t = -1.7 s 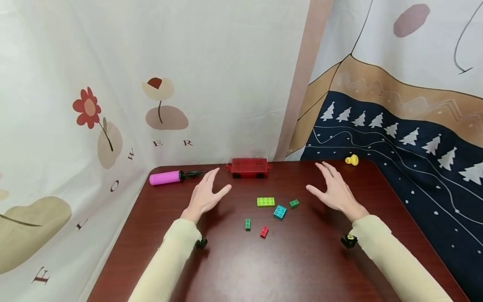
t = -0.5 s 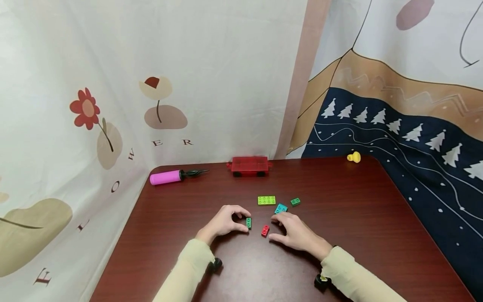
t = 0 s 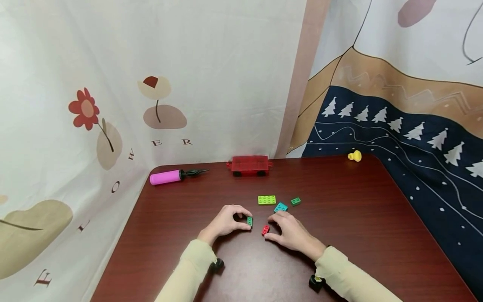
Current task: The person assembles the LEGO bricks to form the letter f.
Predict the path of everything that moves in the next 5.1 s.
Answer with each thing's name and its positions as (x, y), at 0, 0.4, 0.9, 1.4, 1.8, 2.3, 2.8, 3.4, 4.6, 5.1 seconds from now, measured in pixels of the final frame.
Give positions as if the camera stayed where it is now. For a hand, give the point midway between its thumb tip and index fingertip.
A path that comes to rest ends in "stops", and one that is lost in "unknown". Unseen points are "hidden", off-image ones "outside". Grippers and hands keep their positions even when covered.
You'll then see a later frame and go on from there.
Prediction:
small green LEGO brick: (250, 221) (253, 219) (256, 217) (258, 215) (259, 213) (258, 212) hidden hidden hidden hidden
small red LEGO brick: (266, 230) (265, 228) (266, 224) (268, 216) (265, 211) (261, 211) stops
left hand: (245, 223) (248, 221) (252, 219) (254, 217) (254, 215) stops
right hand: (259, 230) (257, 231) (258, 227) (259, 216) (257, 212) (254, 211) (252, 211) (251, 212) (251, 212) (253, 209)

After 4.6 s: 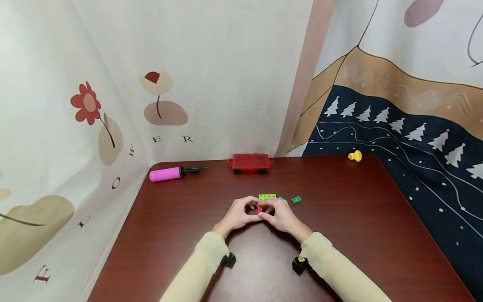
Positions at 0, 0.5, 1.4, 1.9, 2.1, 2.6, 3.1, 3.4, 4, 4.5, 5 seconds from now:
lime green LEGO plate: (267, 197) (267, 197) (267, 197) (267, 198) (267, 199) (269, 195) (268, 200) (263, 207) stops
right hand: (252, 211) (254, 207) (262, 197) (258, 198) (258, 200) (260, 196) (257, 200) (253, 208) stops

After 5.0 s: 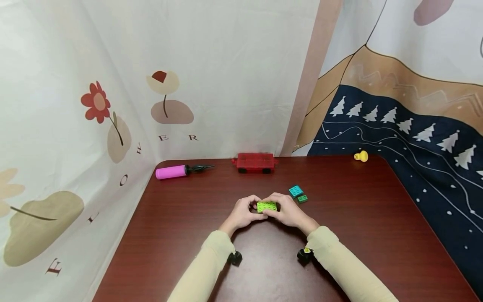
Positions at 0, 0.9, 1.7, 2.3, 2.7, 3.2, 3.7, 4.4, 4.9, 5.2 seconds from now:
right hand: (255, 208) (254, 207) (255, 208) (255, 206) (268, 197) (296, 195) (293, 200) (291, 202) (290, 199) (288, 199)

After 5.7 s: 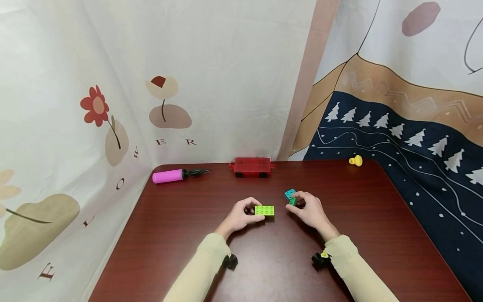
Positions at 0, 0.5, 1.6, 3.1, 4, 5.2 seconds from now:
small green LEGO brick: (292, 201) (281, 200) (264, 206) stops
right hand: (282, 203) (272, 201) (255, 208) stops

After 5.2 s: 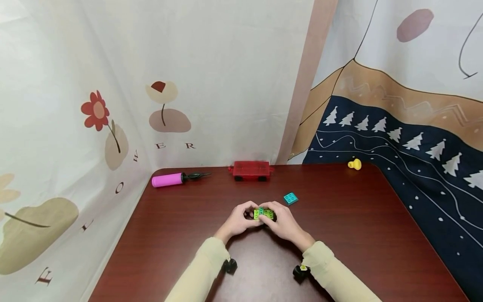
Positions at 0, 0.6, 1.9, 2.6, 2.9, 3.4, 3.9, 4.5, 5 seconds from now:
teal LEGO brick: (291, 199) (291, 199) (291, 199) (290, 198) (288, 197) (278, 196) (266, 205) stops
right hand: (252, 212) (252, 213) (287, 196) (284, 198) (281, 198) (269, 197) (257, 207) (255, 209) (254, 210)

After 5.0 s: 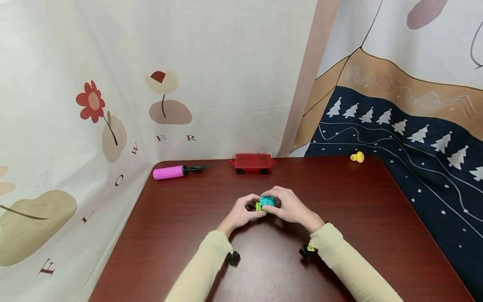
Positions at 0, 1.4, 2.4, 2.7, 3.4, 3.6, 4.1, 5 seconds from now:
lime green LEGO plate: (260, 207) (260, 208) (260, 208) (260, 209) (263, 206) (264, 203) (268, 200) (267, 199)
teal LEGO brick: (267, 201) (268, 203) (268, 203) (268, 203) (268, 198) (268, 193) (270, 190) (267, 189)
right hand: (255, 203) (255, 205) (254, 205) (254, 204) (255, 198) (255, 193) (259, 188) (260, 188)

